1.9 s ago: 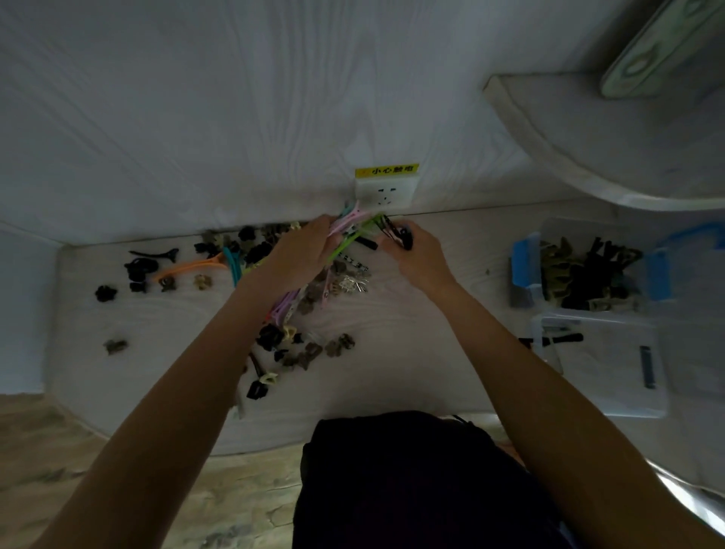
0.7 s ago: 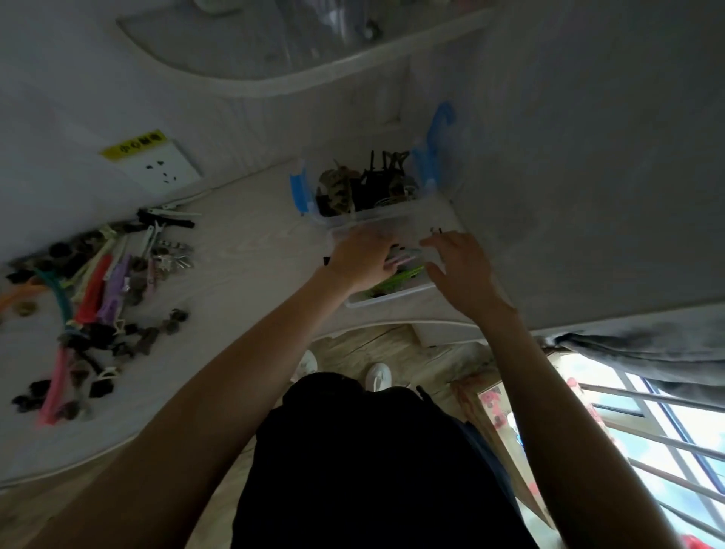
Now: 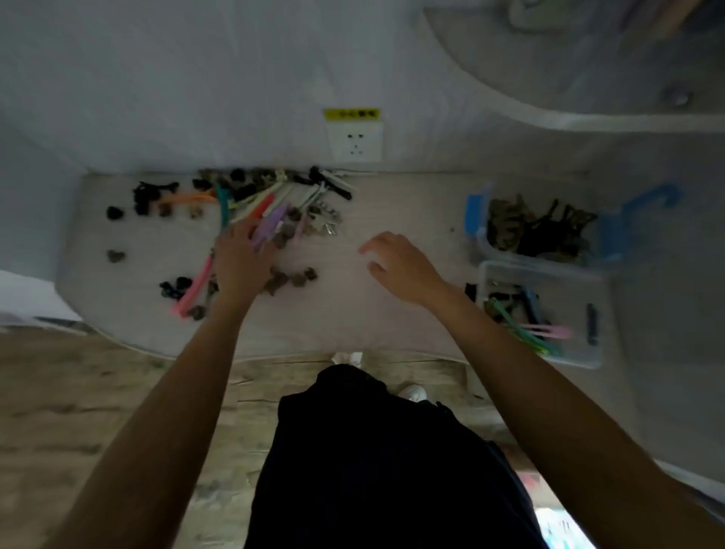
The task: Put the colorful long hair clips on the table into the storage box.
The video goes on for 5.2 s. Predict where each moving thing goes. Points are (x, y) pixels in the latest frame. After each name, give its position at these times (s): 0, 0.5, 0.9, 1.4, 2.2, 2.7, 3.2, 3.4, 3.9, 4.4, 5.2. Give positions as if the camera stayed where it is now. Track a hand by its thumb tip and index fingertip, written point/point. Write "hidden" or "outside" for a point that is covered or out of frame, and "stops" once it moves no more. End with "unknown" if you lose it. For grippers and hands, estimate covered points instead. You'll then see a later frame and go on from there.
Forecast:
bunch of red and cream long hair clips: (261, 206) (261, 206) (279, 207) (276, 202) (276, 192) (269, 201) (254, 168) (293, 182) (467, 262) (547, 304) (519, 286)
bunch of black and white hair clips: (331, 182) (326, 178) (341, 199) (348, 195) (337, 196) (342, 202) (351, 187) (399, 214) (510, 301) hidden hidden
left hand: (273, 234)/(265, 227) (260, 221)/(243, 196) (280, 221)/(271, 207) (264, 204)/(261, 200) (276, 216)/(259, 202) (259, 210)/(250, 200) (252, 183)/(246, 193) (291, 201)/(285, 212) (456, 279)/(448, 270) (532, 322)/(533, 282) (271, 245)/(267, 227)
right hand: (373, 261)/(363, 249) (326, 204)/(337, 169) (345, 212)/(359, 203) (363, 195)/(367, 186) (336, 213)/(339, 190) (342, 207)/(352, 202) (341, 189)/(347, 198) (387, 214)/(394, 229) (509, 320)/(506, 283) (576, 340)/(576, 333) (371, 242)/(361, 228)

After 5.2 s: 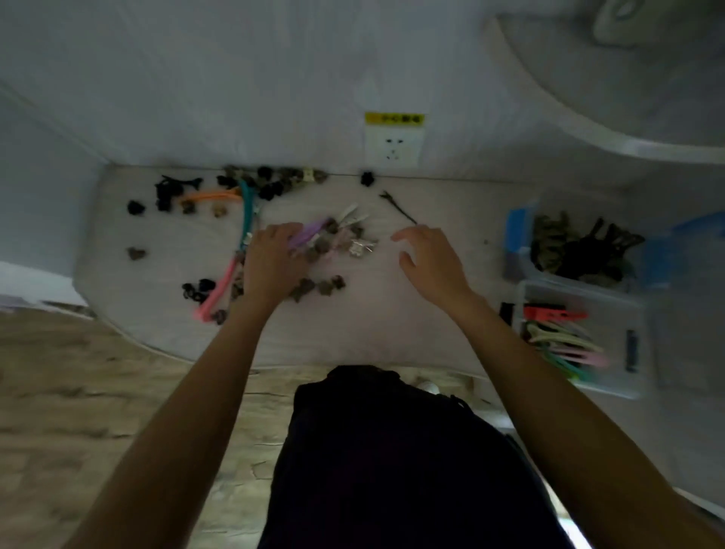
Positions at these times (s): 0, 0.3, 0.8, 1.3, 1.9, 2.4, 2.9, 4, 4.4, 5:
bunch of purple long hair clips: (307, 234) (306, 233) (311, 220) (318, 208) (278, 169) (283, 199) (292, 205) (342, 203) (512, 289) (588, 351)
thin black hair clip: (398, 207) (391, 199) (356, 233) (367, 222) (358, 217) (341, 234) (334, 226) (469, 228) (567, 334) hidden
left hand: (302, 251)/(297, 231) (300, 249)/(294, 224) (311, 235)/(304, 212) (315, 212)/(302, 197) (275, 180)/(275, 175) (290, 218)/(272, 199) (285, 207)/(274, 205) (344, 210)/(340, 218) (515, 298)/(506, 294) (566, 352)/(590, 304)
right hand: (406, 254)/(396, 238) (393, 206)/(399, 190) (351, 229)/(356, 211) (387, 205)/(393, 197) (363, 213)/(370, 202) (339, 250)/(336, 205) (330, 246)/(328, 204) (455, 232)/(462, 247) (560, 353)/(557, 324) (638, 355)/(636, 329)

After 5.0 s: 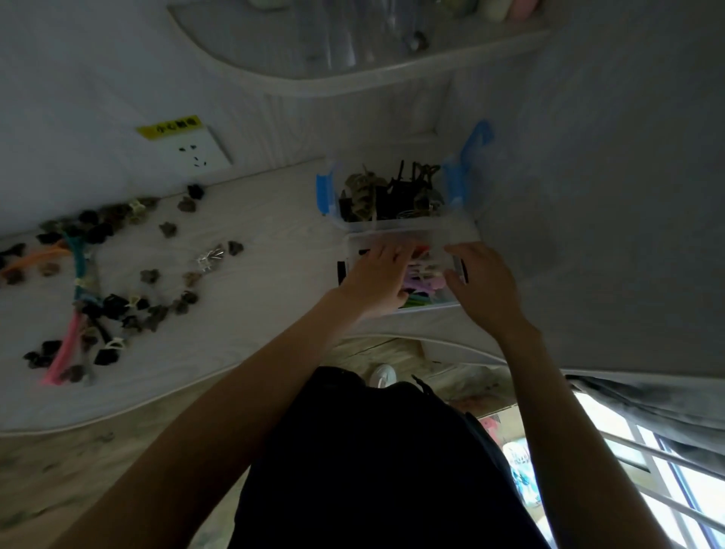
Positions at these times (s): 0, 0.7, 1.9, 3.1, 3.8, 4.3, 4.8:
bunch of purple long hair clips: (423, 281) (393, 300) stops
teal long hair clip: (78, 265) (78, 265) (52, 238) outside (60, 323) (37, 320) outside
pink long hair clip: (65, 349) (65, 349) (65, 349) (7, 321) (74, 331) (53, 322) outside
bunch of thin dark and white hair clips: hidden hidden (153, 247) (84, 316) (127, 277) (122, 279) (81, 233)
left hand: (404, 288)/(410, 240) (136, 328)/(114, 306) (37, 250)/(48, 250) (4, 339)/(1, 344) (78, 339)/(60, 339) (70, 329)/(47, 344) outside
right hand: (450, 268)/(445, 247) (233, 302)/(221, 294) (165, 249)/(159, 241) (83, 318)/(99, 311) (131, 285)/(144, 278) (127, 268)/(131, 262) (79, 244)/(97, 243)

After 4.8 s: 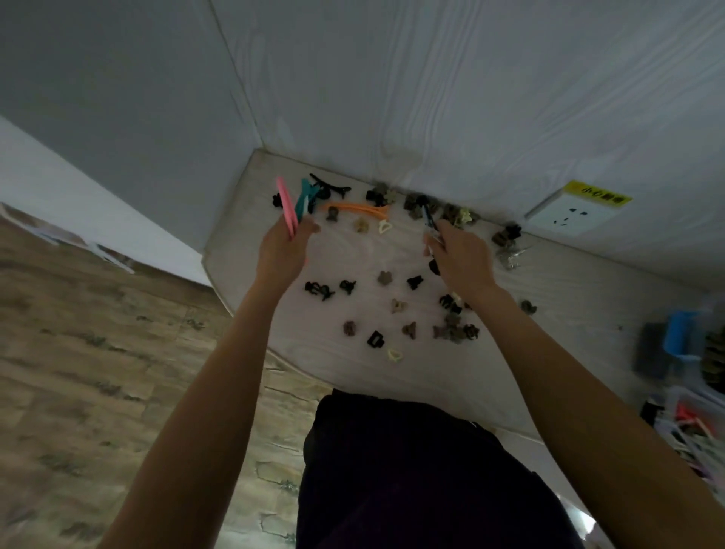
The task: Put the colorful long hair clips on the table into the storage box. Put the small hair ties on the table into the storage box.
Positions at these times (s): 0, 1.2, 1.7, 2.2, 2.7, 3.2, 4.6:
teal long hair clip: (305, 198) (287, 229) (376, 247) (585, 365) (711, 422) (716, 431) (716, 431)
pink long hair clip: (287, 205) (291, 232) (383, 251) (599, 388) outside outside (710, 458)
orange long hair clip: (357, 207) (303, 219) (400, 248) (622, 394) outside outside outside
bunch of thin dark and white hair clips: (432, 223) (337, 191) (483, 277) outside outside hidden hidden
black long hair clip: (330, 186) (331, 188) (475, 265) outside hidden hidden hidden
handful of small brown, black and cream claw clips: hidden hidden hidden (473, 331) (473, 331) (473, 331) (458, 310)
left hand: (307, 215)/(311, 223) (293, 241)/(279, 246) (386, 265)/(370, 265) (594, 401)/(578, 377) (716, 456)/(722, 421) (708, 459)/(702, 442) (464, 325)/(447, 269)
right hand: (428, 232)/(432, 236) (345, 188)/(353, 189) (472, 281)/(489, 299) outside outside outside (463, 331)/(486, 297)

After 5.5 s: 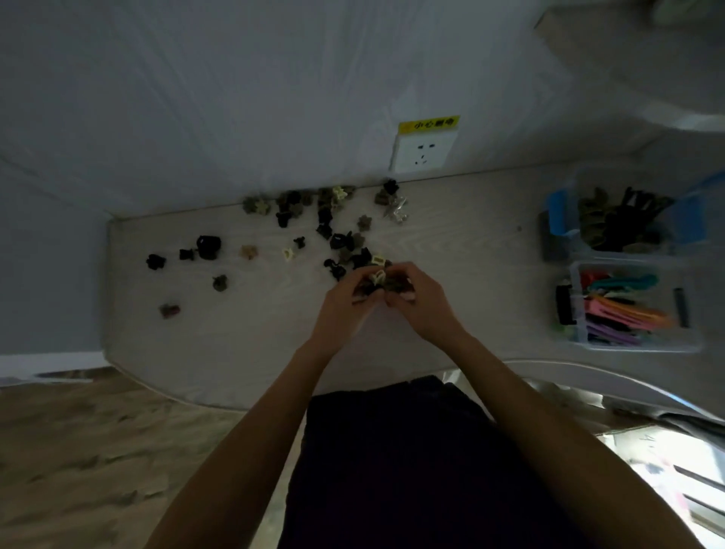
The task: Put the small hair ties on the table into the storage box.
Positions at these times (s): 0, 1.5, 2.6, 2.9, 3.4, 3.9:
handful of small black and brown claw clips: (347, 256) (368, 262) (430, 247) (593, 202) (634, 202) hidden
left hand: (382, 288)/(382, 271) (365, 291)/(324, 248) (423, 260)/(416, 232) (580, 217)/(575, 188) (614, 211)/(618, 183) (410, 250)/(406, 230)
right hand: (386, 292)/(385, 272) (391, 288)/(387, 236) (432, 259)/(426, 242) (582, 214)/(581, 193) (632, 204)/(640, 175) (471, 267)/(462, 232)

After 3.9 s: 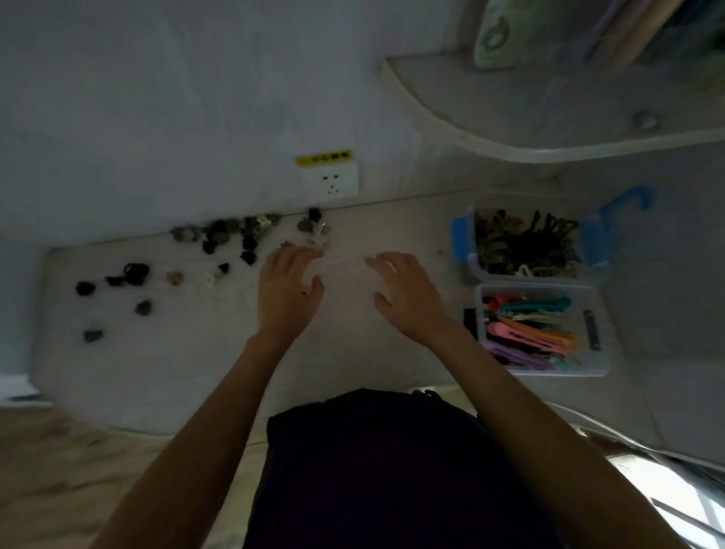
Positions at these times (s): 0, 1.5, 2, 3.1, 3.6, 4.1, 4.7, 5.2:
handful of small black, brown and silver claw clips: (312, 229) (310, 257) (381, 252) (523, 231) (509, 234) (507, 233) hidden hidden
left hand: (318, 274)/(315, 254) (313, 271)/(313, 242) (374, 263)/(378, 238) (501, 262)/(498, 250) (495, 268)/(489, 229) (495, 268)/(490, 228) (178, 323)/(142, 293) (120, 284)/(89, 270)
right hand: (377, 289)/(369, 255) (307, 275)/(322, 245) (380, 263)/(397, 242) (554, 217)/(553, 204) (526, 236)/(526, 217) (501, 255)/(505, 213) (271, 277)/(265, 243) (228, 255)/(241, 223)

